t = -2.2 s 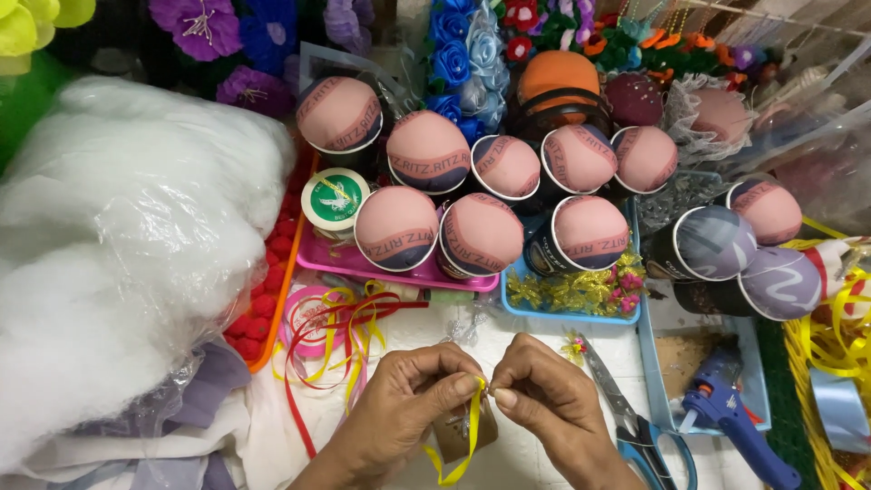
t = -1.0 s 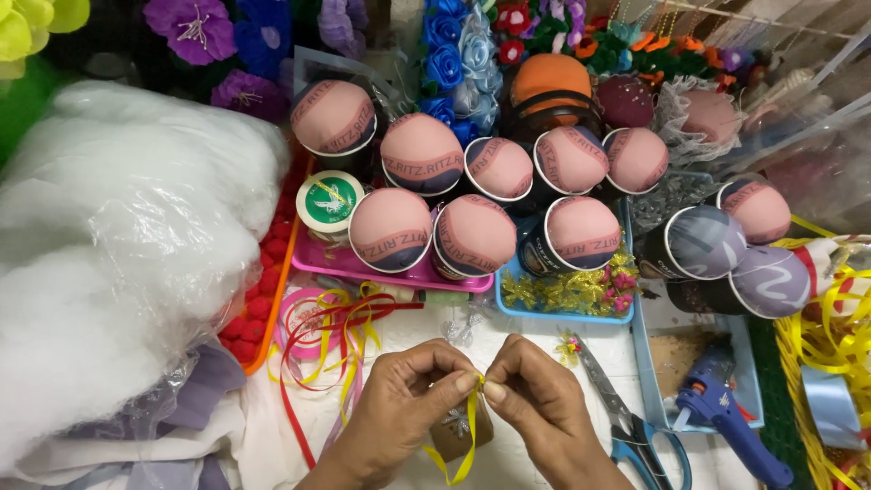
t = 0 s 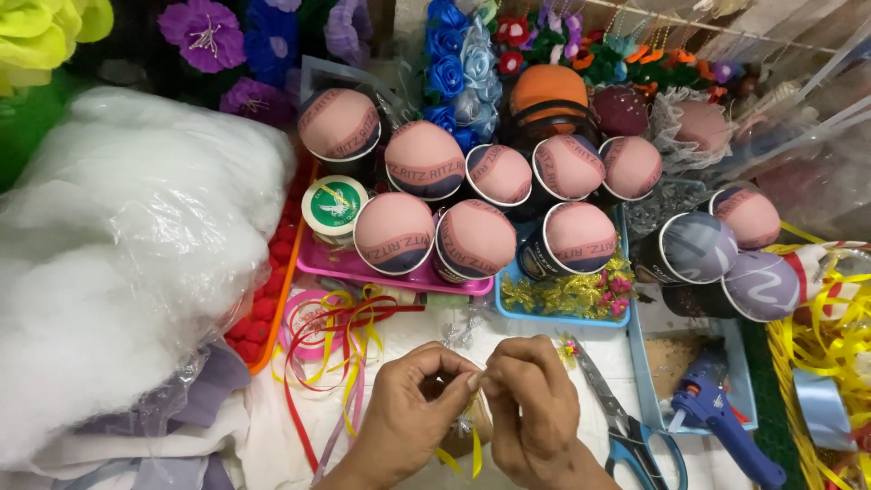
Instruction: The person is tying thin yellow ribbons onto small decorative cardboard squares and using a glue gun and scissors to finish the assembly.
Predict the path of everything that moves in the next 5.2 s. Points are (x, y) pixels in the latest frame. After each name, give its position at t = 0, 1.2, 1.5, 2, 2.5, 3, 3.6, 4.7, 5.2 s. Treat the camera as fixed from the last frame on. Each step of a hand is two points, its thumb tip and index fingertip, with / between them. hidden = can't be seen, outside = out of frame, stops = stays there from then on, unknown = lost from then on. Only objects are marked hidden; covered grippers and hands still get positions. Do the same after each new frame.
short yellow ribbon: (476, 446) (468, 416) (456, 414) (453, 416) (458, 416) (462, 420) stops
left hand: (478, 375)/(475, 381) (464, 355)/(469, 356) (462, 366)/(467, 370) (463, 375)/(470, 385) (465, 376)/(470, 384) (467, 380)/(472, 388) (470, 381)/(473, 390) (467, 373)/(472, 383) (466, 374)/(471, 382)
right hand: (496, 374)/(491, 379) outside (609, 385)/(596, 374) (499, 379)/(488, 385) (496, 380)/(484, 389) (496, 384)/(485, 390) (495, 385)/(488, 389) (496, 382)/(484, 386) (491, 377)/(487, 389)

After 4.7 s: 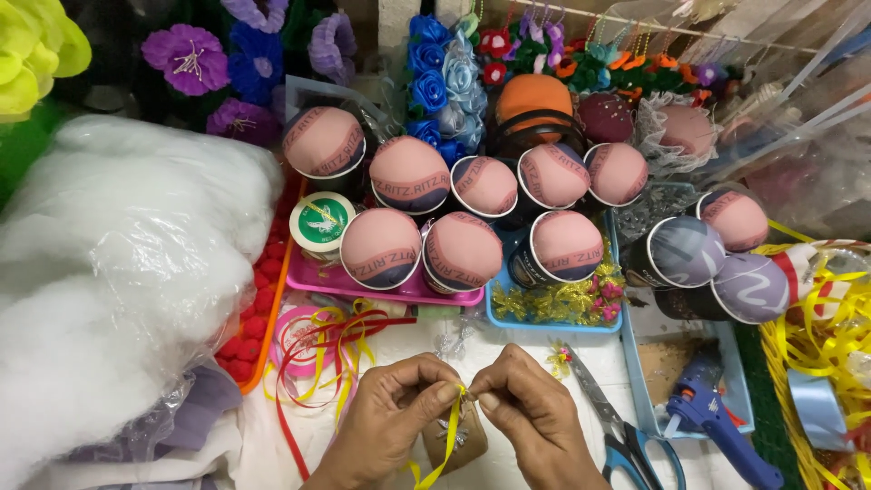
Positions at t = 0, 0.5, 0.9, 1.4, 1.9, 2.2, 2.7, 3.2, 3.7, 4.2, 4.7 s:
short yellow ribbon: (452, 431) (454, 430) (455, 432) (448, 433) (448, 473) (455, 464) stops
left hand: (455, 386)/(461, 395) (454, 387)/(460, 394) (457, 388)/(457, 399) (453, 389)/(452, 395) (444, 408)/(447, 412) (453, 414)/(456, 420) (450, 416)/(454, 417) (448, 416)/(452, 415) (450, 416)/(448, 417) (451, 418)/(450, 420) (451, 420)/(455, 421)
right hand: (483, 395)/(472, 398) (478, 389)/(475, 401) (475, 391)/(483, 406) (475, 389)/(480, 409) (509, 400)/(497, 404) (493, 417)/(480, 415) (479, 429)/(478, 435) (489, 419)/(486, 429) (508, 420)/(502, 431) (481, 428)/(480, 433) (478, 425)/(476, 433)

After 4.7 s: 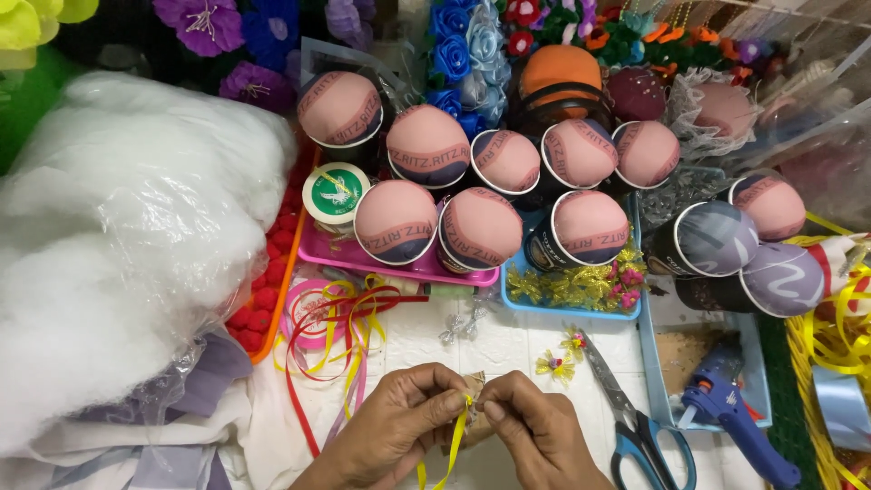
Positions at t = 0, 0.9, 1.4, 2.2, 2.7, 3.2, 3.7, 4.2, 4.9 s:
short yellow ribbon: (457, 438) (456, 441) (456, 441) (455, 439) (455, 439) (442, 444) (442, 443) (434, 449) (434, 456)
left hand: (461, 397)/(464, 399) (465, 399)/(468, 401) (466, 400)/(465, 405) (465, 396)/(469, 402) (466, 397)/(466, 403) (455, 394)/(459, 402) (449, 388)/(453, 392) (439, 401)/(441, 407) (436, 403)/(441, 409)
right hand: (488, 404)/(486, 411) (489, 404)/(488, 415) (488, 405)/(487, 416) (483, 400)/(477, 410) (487, 404)/(485, 413) (470, 400)/(467, 408) (468, 391)/(461, 395) (451, 406)/(448, 412) (452, 409)/(453, 422)

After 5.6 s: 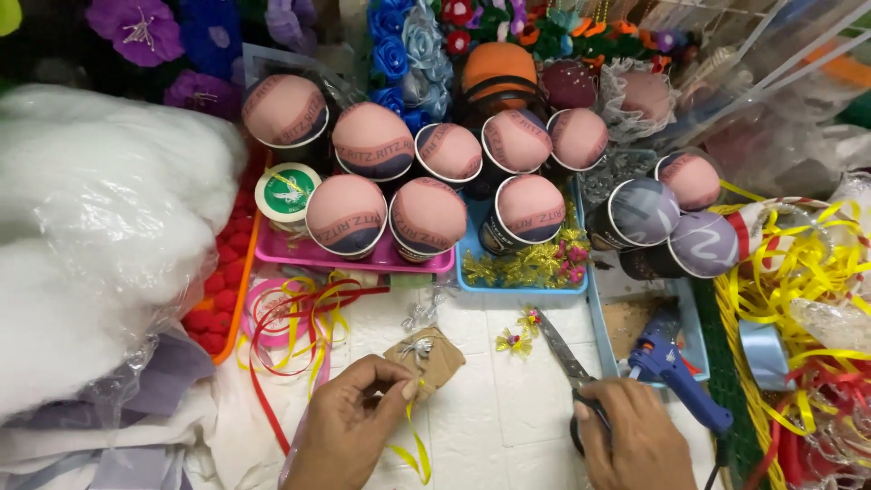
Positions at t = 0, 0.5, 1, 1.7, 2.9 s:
blue-handled scissors: (581, 381) (588, 386) (613, 399) (649, 418) (609, 383)
left hand: (410, 385)/(412, 387) (405, 381)/(412, 381) (416, 399)/(418, 399) (399, 376)/(408, 377) (391, 372)/(398, 370)
right hand: (580, 409)/(581, 390) (605, 436)/(615, 393) unknown

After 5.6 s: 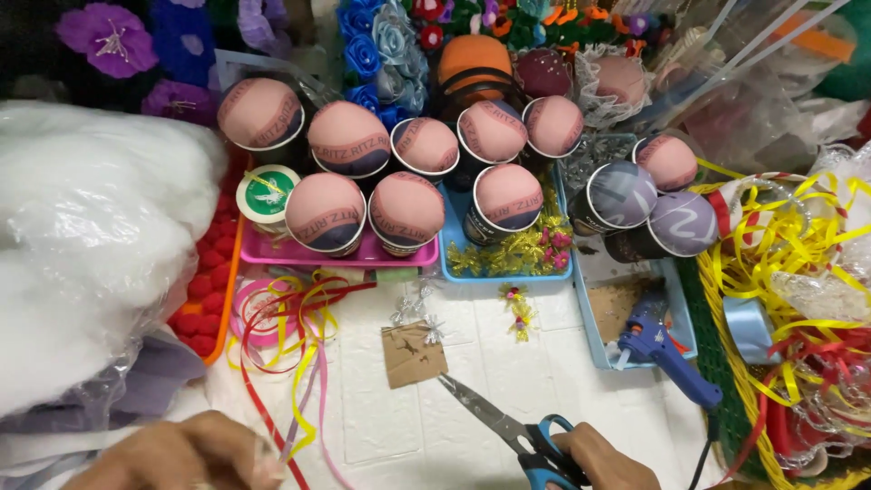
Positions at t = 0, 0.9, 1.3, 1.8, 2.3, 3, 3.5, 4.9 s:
short yellow ribbon: hidden (415, 440) (413, 420) (356, 407) stops
blue-handled scissors: (519, 434) (531, 405) (533, 407) (543, 402) (539, 417) (522, 437) (521, 450) (536, 414)
left hand: outside (406, 385)/(409, 383) (405, 372)/(403, 372) (384, 357)/(399, 344) (512, 419)/(491, 403) (488, 400)/(462, 358) (598, 403)/(582, 363) (401, 425)/(408, 400)
right hand: (537, 466)/(544, 453) (543, 442)/(561, 422) (546, 443)/(563, 424) (559, 441)/(579, 414) (548, 455)/(573, 421) (543, 474)/(566, 435) (551, 485)/(569, 448) (560, 447)/(576, 412)

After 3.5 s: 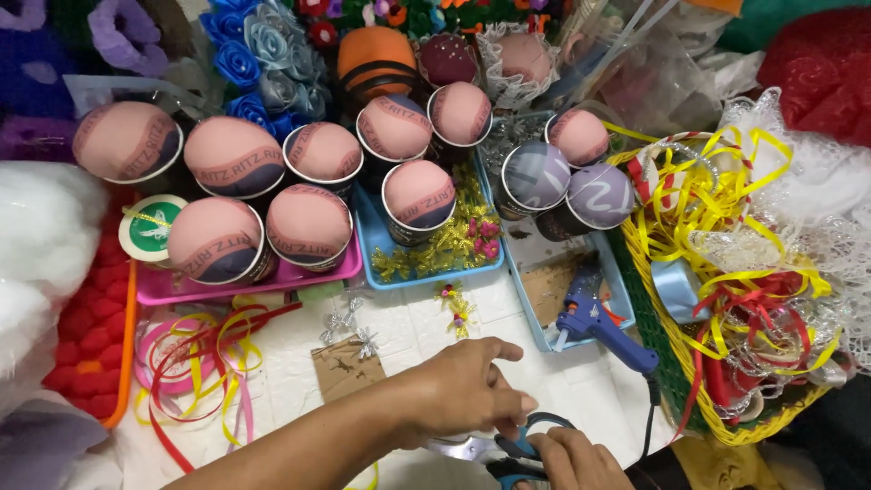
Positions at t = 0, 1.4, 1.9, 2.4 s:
blue-handled scissors: (483, 448) (492, 411) (467, 406) (465, 393)
left hand: (532, 399)/(521, 356) (342, 454)/(348, 425) (415, 409)/(407, 427) (394, 395)/(410, 412)
right hand: (515, 479)/(530, 437) (517, 441)/(531, 402) (494, 453)/(522, 393) (500, 442)/(527, 378)

